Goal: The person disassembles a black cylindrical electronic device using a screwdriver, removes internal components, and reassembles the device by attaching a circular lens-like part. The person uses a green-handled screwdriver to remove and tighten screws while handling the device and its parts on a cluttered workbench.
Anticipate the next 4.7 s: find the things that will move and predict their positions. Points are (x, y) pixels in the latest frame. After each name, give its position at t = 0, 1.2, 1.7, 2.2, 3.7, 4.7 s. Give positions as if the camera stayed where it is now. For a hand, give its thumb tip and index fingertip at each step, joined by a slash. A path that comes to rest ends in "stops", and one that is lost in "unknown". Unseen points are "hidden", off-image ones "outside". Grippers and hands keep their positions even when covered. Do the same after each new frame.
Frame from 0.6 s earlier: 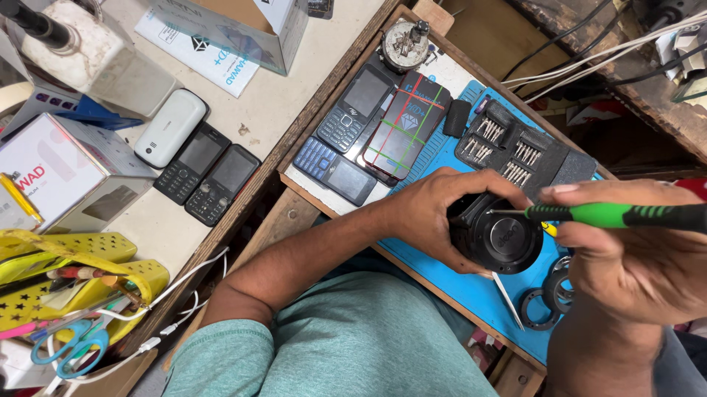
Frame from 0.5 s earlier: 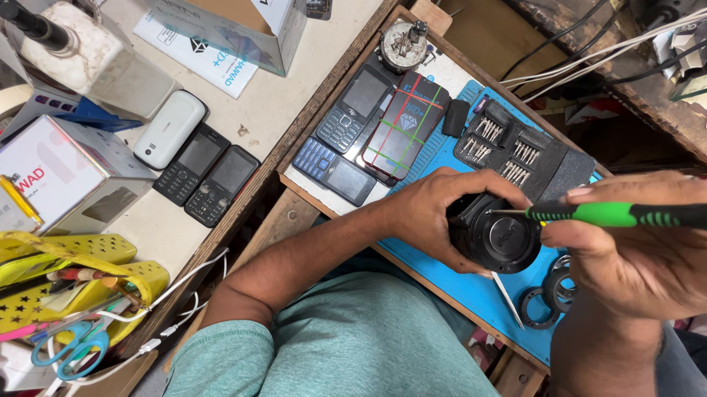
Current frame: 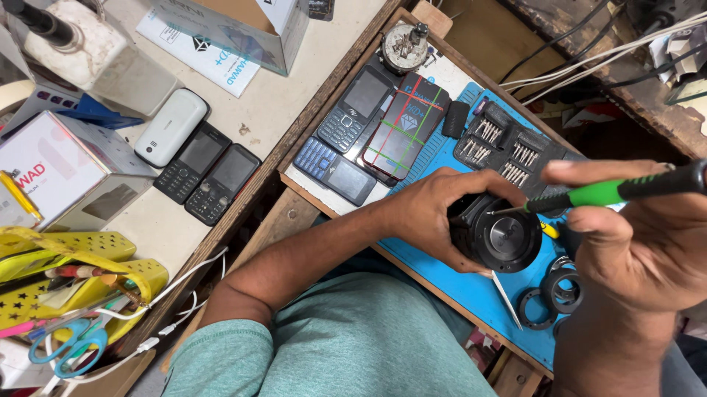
green and black screwdriver: (597, 194) (600, 208) (598, 209) (601, 203) (596, 197) (602, 185)
left hand: (484, 275)/(521, 203) (486, 272)/(526, 201) (487, 274)/(526, 201) (489, 274)/(527, 200) (491, 269)/(532, 200) (495, 270)/(536, 214)
right hand: (571, 207)/(609, 176) (584, 202)/(586, 198) (573, 203)/(583, 197) (579, 203)/(635, 172) (563, 196)/(588, 190) (565, 200)/(587, 182)

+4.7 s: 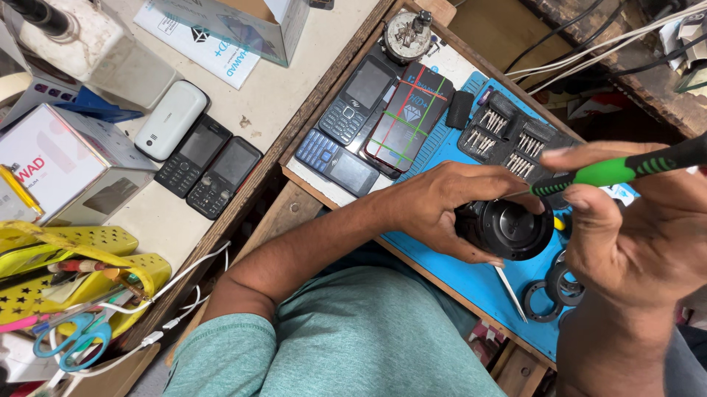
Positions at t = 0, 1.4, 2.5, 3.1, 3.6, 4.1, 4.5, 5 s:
green and black screwdriver: (603, 173) (594, 168) (604, 146) (599, 155) (603, 157) (599, 204) (603, 192) (597, 188)
left hand: (496, 263)/(537, 205) (489, 278)/(537, 200) (505, 258)/(531, 194) (504, 256)/(532, 194) (502, 254)/(534, 191) (505, 251)/(533, 188) (503, 248)/(537, 185) (504, 252)/(534, 194)
right hand: (566, 190)/(588, 171) (561, 181)/(615, 147) (581, 171)/(607, 135) (595, 161)/(580, 146) (594, 165)/(590, 140) (600, 202)/(593, 182) (594, 195)/(601, 174) (570, 194)/(595, 163)

